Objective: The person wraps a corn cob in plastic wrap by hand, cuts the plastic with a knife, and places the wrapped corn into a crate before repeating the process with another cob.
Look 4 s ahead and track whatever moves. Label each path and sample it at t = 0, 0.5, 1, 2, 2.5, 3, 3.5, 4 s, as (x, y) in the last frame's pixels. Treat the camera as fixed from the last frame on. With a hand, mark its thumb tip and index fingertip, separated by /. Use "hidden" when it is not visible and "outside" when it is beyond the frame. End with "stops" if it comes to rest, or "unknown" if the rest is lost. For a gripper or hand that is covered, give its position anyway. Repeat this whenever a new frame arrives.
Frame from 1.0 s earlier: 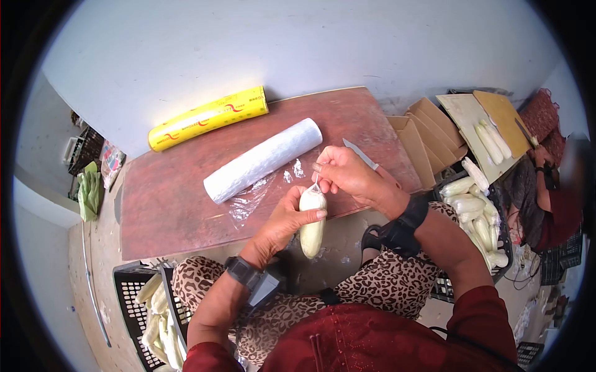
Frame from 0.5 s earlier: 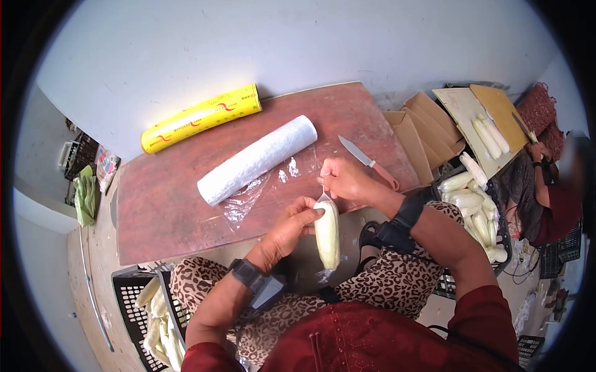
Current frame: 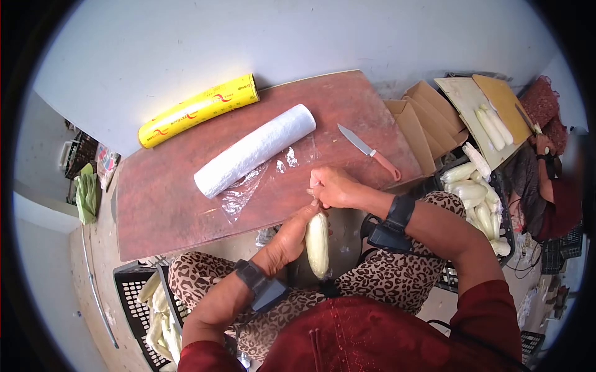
plastic-wrapped corn cob: (318, 244) (309, 254) (308, 251) (310, 249) (309, 249) (307, 249) (306, 250) (304, 254)
knife with pink handle: (372, 153) (372, 153) (372, 153) (346, 194) (327, 210) (327, 211) (325, 213) (342, 217)
left hand: (314, 202)/(326, 213) (311, 215)/(317, 222) (309, 210)/(314, 219) (308, 210)/(313, 218) (308, 212)/(318, 219) (305, 212)/(315, 220) (308, 213)/(315, 220) (307, 215)/(310, 218)
right hand: (311, 189)/(316, 192) (310, 202)/(312, 200) (320, 178)/(325, 172) (355, 200)/(359, 192) (334, 215)/(335, 210) (335, 217)/(338, 211) (342, 224)/(337, 214) (355, 226)/(355, 220)

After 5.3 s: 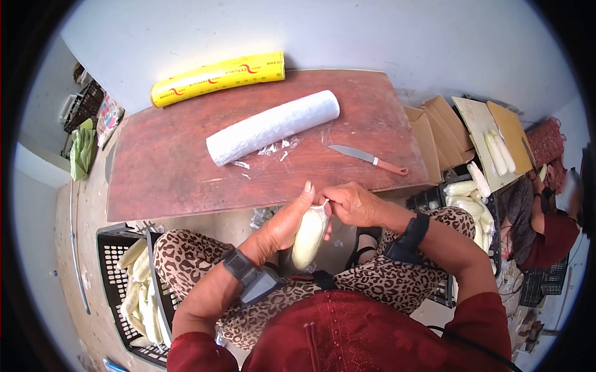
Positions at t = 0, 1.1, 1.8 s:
plastic-wrapped corn cob: (309, 237) (322, 225) (329, 205)
left hand: (304, 180)/(329, 215) (332, 217)/(332, 184) (327, 186)/(327, 162)
right hand: (332, 207)/(320, 202) (327, 183)/(335, 185) (334, 153)/(331, 157)

